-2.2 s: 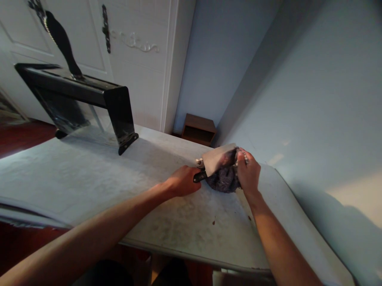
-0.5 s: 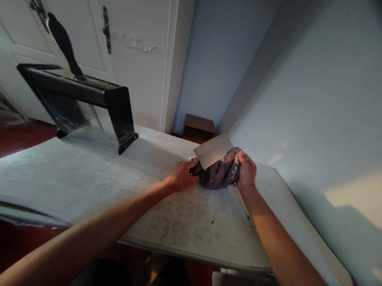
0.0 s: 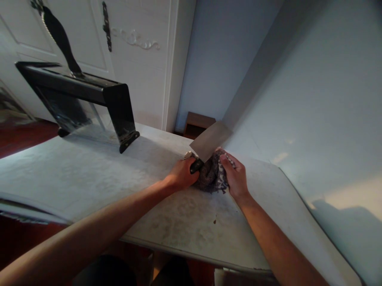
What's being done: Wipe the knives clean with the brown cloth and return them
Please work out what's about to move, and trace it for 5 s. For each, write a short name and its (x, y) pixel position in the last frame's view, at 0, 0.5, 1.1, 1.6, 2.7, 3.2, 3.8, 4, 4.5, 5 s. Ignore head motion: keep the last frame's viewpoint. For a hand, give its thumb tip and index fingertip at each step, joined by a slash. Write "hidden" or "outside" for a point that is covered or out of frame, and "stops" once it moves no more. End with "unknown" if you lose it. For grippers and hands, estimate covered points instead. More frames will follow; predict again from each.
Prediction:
brown patterned cloth: (212, 174) (208, 179) stops
left hand: (197, 172)/(198, 170) (198, 169)/(198, 166) (198, 170)/(199, 168) (200, 167)/(198, 168) (202, 160)/(198, 167) (202, 158)/(196, 168) (204, 168)/(195, 168) stops
right hand: (220, 157)/(218, 150) (208, 167)/(206, 159) stops

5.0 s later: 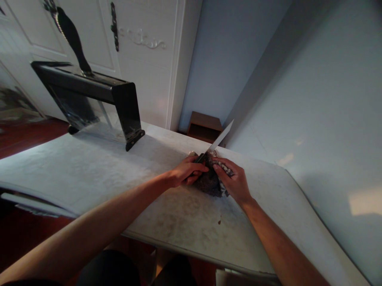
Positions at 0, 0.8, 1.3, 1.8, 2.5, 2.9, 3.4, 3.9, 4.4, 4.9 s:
steel cleaver with black handle: (217, 141) (218, 142) (218, 142) (218, 142) (218, 143) (218, 142) (218, 142) (219, 142) (220, 145) (226, 148)
brown patterned cloth: (211, 180) (212, 179) (211, 180) (212, 179) (212, 180) (212, 180) (212, 180) (214, 176) (222, 169) (213, 180)
left hand: (209, 169)/(201, 167) (209, 169)/(201, 168) (209, 170)/(202, 168) (210, 170)/(202, 168) (209, 171)/(202, 168) (210, 171)/(202, 168) (210, 171)/(202, 168) (209, 171)/(201, 168) (209, 173)/(202, 170) (205, 181)/(203, 172)
right hand: (215, 166)/(212, 160) (215, 166)/(212, 160) (215, 166)/(212, 160) (215, 166)/(212, 160) (215, 166)/(212, 160) (214, 166)/(211, 160) (215, 166)/(212, 160) (221, 160)/(219, 159) (239, 154)/(234, 155) (218, 166)/(216, 161)

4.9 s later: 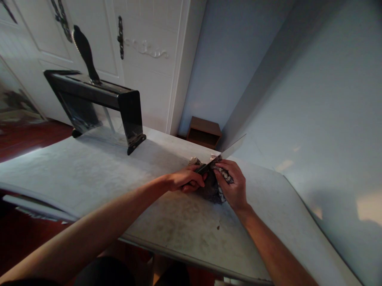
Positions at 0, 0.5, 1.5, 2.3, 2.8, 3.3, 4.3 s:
steel cleaver with black handle: (225, 153) (221, 155) (235, 154) (222, 160) (220, 150) (214, 139) (226, 147)
brown patterned cloth: (213, 185) (223, 180) (218, 189) (228, 184) (218, 188) (215, 198) (215, 198)
left hand: (204, 185)/(202, 177) (196, 181)/(198, 175) (196, 186)/(201, 183) (196, 183)/(201, 179) (195, 181)/(201, 176) (197, 174)/(200, 169) (204, 181)/(203, 177)
right hand: (217, 171)/(215, 166) (239, 159)/(238, 157) (221, 170)/(219, 162) (249, 157)/(246, 159) (228, 162)/(226, 161) (219, 169)/(216, 164) (220, 166)/(219, 166)

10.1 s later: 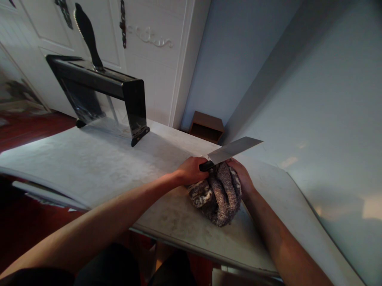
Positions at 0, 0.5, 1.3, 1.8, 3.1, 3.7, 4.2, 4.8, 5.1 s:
steel cleaver with black handle: (229, 151) (229, 151) (228, 153) (223, 151) (246, 157) (223, 159) (222, 158) (223, 152) (221, 141)
brown patterned cloth: (218, 194) (218, 194) (220, 191) (228, 179) (222, 188) (233, 182) (235, 181) (233, 176) (228, 176)
left hand: (206, 174)/(205, 173) (206, 173)/(205, 173) (206, 174)/(205, 173) (203, 169)/(204, 163) (203, 171)/(206, 164) (199, 168)/(204, 163) (197, 168)/(202, 162) (198, 164)/(199, 164) (197, 160)/(199, 158)
right hand: (225, 161)/(224, 159) (226, 161)/(225, 160) (233, 158)/(229, 157) (258, 153)/(255, 152) (224, 166)/(218, 153) (252, 155)/(250, 146) (256, 154)/(255, 153) (260, 153)/(258, 154) (250, 154)/(248, 153)

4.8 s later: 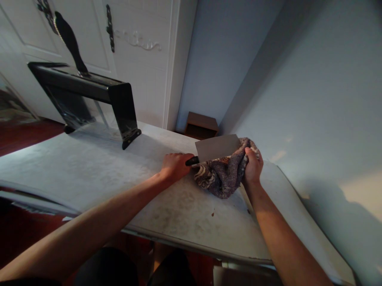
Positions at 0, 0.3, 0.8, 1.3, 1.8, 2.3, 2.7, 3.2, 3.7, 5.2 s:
steel cleaver with black handle: (213, 149) (211, 139) (209, 146) (222, 151) (217, 151) (204, 140) (218, 141) (219, 143) (214, 143) (217, 159)
brown patterned cloth: (224, 172) (219, 173) (211, 177) (207, 185) (209, 194) (210, 188) (204, 189) (203, 193) (204, 189) (219, 183)
left hand: (189, 163)/(191, 163) (188, 159)/(190, 157) (189, 163)/(191, 159) (195, 168)/(195, 163) (193, 168)/(194, 163) (200, 159)/(196, 159) (200, 171)/(198, 165) (197, 173)/(199, 166) (201, 170)/(199, 166) (204, 176)/(198, 175)
right hand: (247, 149)/(246, 149) (238, 150)/(237, 150) (225, 155)/(229, 147) (213, 162)/(208, 154) (210, 170)/(204, 164) (216, 157)/(215, 151) (212, 166)/(213, 157) (209, 166)/(206, 161) (216, 165)/(215, 155) (247, 150)/(244, 145)

